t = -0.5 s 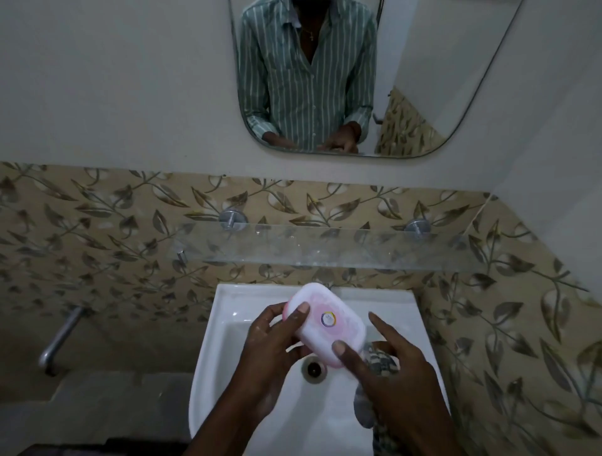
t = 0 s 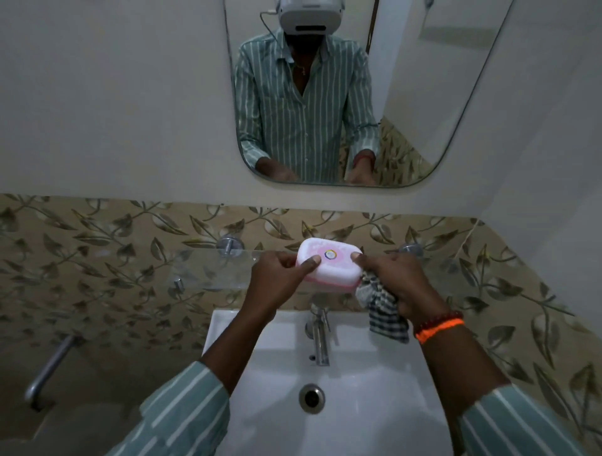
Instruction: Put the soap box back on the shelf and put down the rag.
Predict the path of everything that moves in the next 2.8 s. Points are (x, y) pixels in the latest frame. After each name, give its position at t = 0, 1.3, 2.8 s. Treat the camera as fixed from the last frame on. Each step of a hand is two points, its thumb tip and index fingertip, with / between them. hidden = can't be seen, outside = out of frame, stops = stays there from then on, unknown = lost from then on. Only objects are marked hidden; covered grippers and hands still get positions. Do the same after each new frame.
checkered rag: (384, 306) (379, 319) outside
left hand: (318, 257)/(311, 263) (364, 325)/(377, 324) outside
right hand: (350, 260)/(359, 273) (403, 299)/(393, 254) outside

